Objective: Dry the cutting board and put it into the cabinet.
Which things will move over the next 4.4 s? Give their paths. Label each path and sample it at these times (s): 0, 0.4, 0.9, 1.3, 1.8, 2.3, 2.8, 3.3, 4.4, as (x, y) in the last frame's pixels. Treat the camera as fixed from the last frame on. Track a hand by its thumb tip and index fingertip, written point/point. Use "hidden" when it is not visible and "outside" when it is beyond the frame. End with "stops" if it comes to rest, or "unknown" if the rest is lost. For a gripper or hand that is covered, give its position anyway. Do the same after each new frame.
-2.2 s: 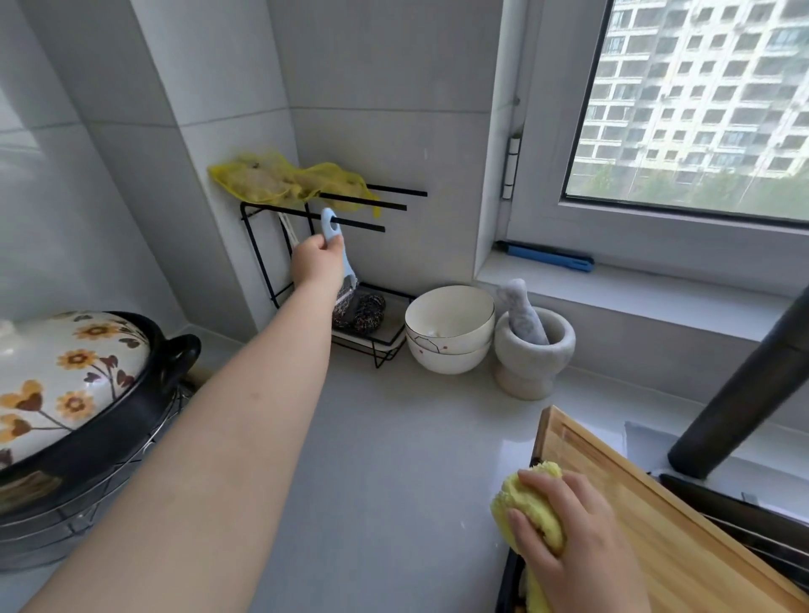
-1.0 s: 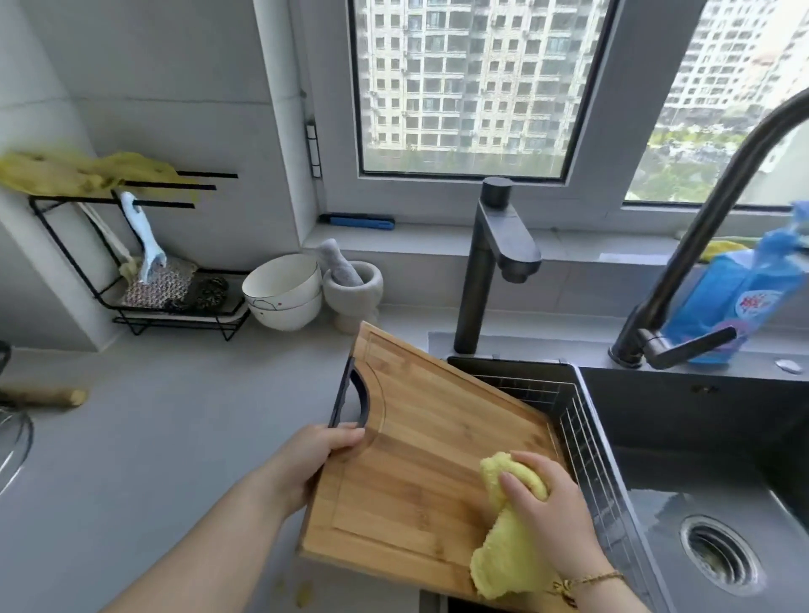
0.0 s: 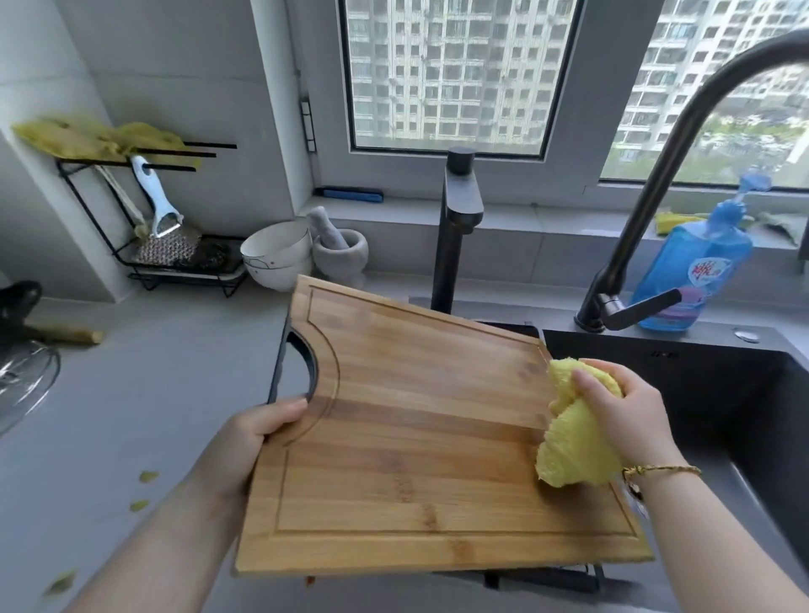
yellow cloth: (576, 430) (610, 468) (465, 408) (528, 370) (407, 402) (489, 423) (625, 471) (564, 481) (627, 404)
bamboo cutting board: (427, 432) (479, 447) (493, 453) (480, 441) (496, 447) (489, 452) (486, 445) (497, 449) (495, 437)
left hand: (316, 408)/(349, 438) (371, 428)/(403, 442) (374, 435)/(389, 444) (370, 432)/(386, 444) (378, 428)/(391, 447) (380, 422)/(387, 440) (382, 413)/(386, 423) (391, 421)/(386, 433) (382, 408)/(374, 426)
right hand: (569, 369)/(569, 358) (608, 412)/(615, 395) (457, 370)/(455, 348) (530, 347)/(517, 331) (413, 429)/(396, 406) (503, 402)/(489, 378) (625, 448)/(619, 425) (571, 470)/(553, 439) (617, 391)/(610, 372)

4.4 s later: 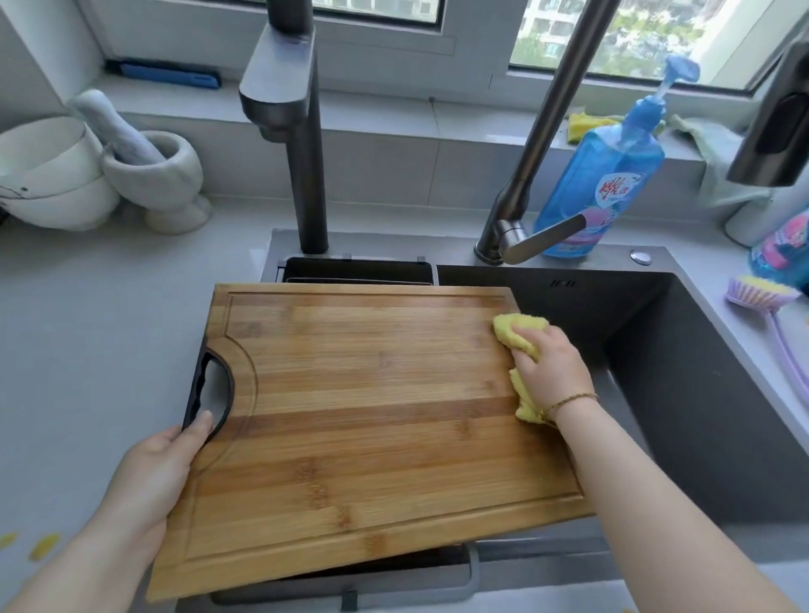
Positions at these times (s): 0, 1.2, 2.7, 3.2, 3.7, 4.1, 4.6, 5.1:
yellow cloth: (522, 354) (604, 385) hidden hidden (558, 470) (584, 417) (332, 433) (236, 387)
bamboo cutting board: (373, 411) (375, 395) hidden hidden (343, 430) (344, 422) (347, 428) (369, 429)
left hand: (212, 401)/(217, 416) (161, 365)/(176, 395) unknown
right hand: (512, 341)/(507, 317) (564, 349)/(562, 351) unknown

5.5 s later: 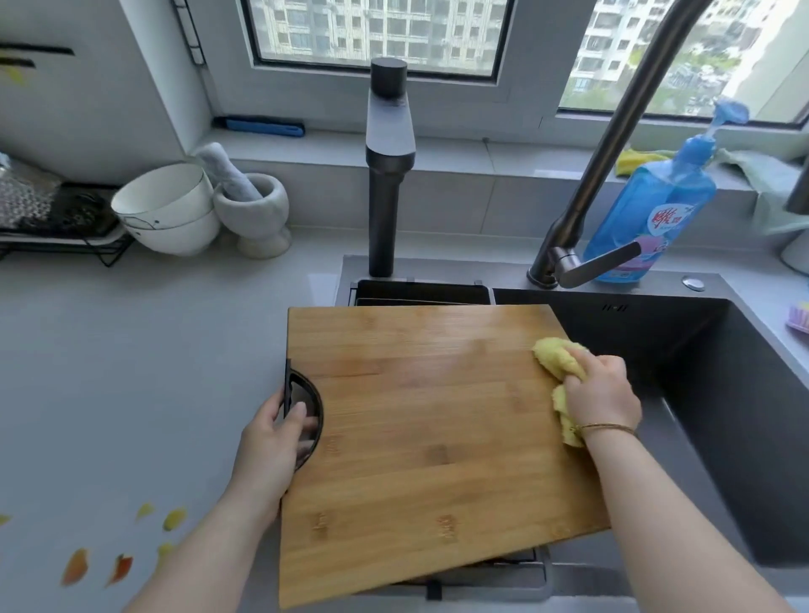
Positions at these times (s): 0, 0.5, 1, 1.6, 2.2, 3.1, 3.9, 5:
yellow cloth: (560, 377) (326, 356) (477, 325) (604, 427) (567, 459) (463, 401) (407, 274) (417, 148)
bamboo cutting board: (436, 430) (429, 440) (405, 442) (416, 433) (406, 434) (419, 420) stops
left hand: (302, 397)/(309, 376) (280, 413)/(283, 392) (263, 414)/(266, 394) (263, 415)/(264, 396) (267, 419)/(279, 406) (253, 385)/(247, 402) (421, 239)/(399, 233) (322, 215)/(312, 135)
right hand: (573, 371)/(565, 345) (342, 342)/(324, 312) (483, 316)/(479, 287) (631, 412)/(622, 387) (585, 459)/(564, 430) (468, 380)/(463, 347) (382, 317)/(377, 253) (451, 176)/(454, 111)

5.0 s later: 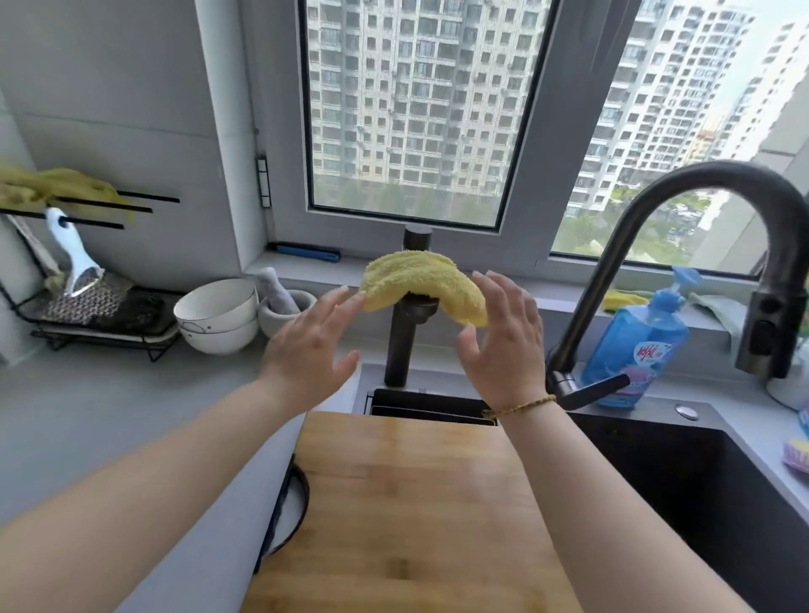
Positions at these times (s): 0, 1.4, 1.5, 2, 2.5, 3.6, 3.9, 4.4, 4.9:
bamboo cutting board: (411, 521) (411, 521) (411, 521) (411, 521) (411, 521) (411, 521) (411, 521) (444, 543) (459, 555)

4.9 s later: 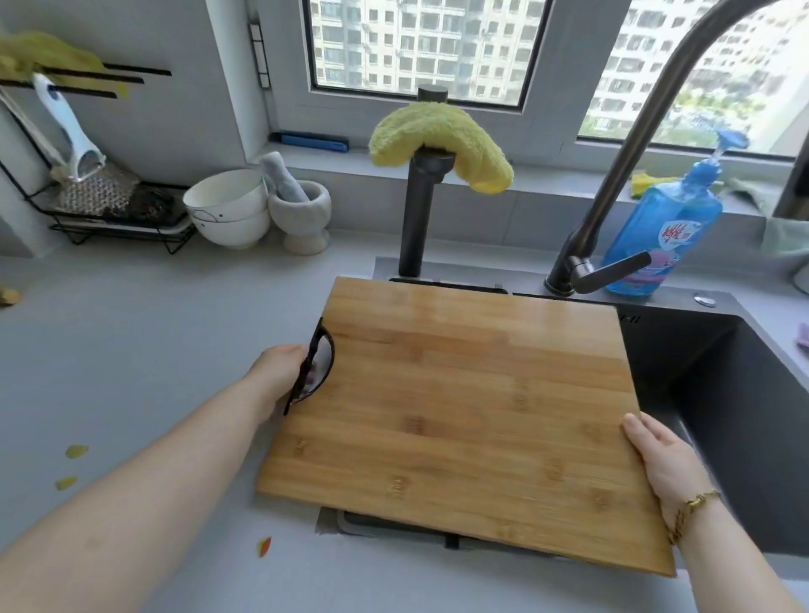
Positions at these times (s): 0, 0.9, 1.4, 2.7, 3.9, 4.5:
bamboo cutting board: (470, 404) (372, 594) hidden hidden outside outside
left hand: (308, 351)/(320, 364) outside unknown
right hand: (616, 412)/(610, 406) (555, 424)/(537, 403) outside outside outside outside

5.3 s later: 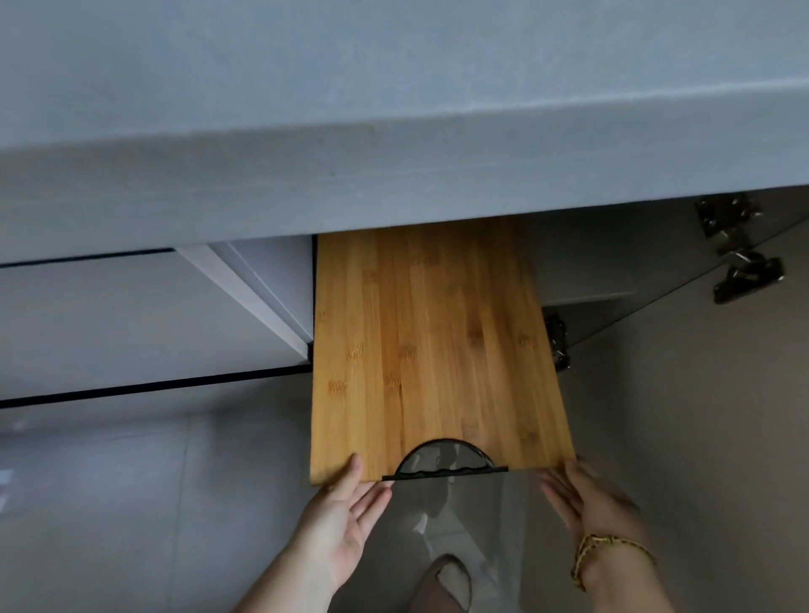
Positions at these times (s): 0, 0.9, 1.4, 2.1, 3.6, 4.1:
bamboo cutting board: (432, 344) (422, 275) (421, 274) (444, 272) hidden hidden
gray cabinet door: (708, 417) (708, 417) (708, 417) (708, 417) (505, 345) (481, 346)
left hand: (367, 458)/(372, 456) (356, 332)/(362, 345) (362, 304)/(364, 320) (355, 375)/(394, 322) unknown
right hand: (557, 462)/(550, 454) (525, 287)/(512, 297) (517, 264)/(508, 275) (614, 413)/(584, 389) outside/(520, 365) (591, 224)/(455, 235)

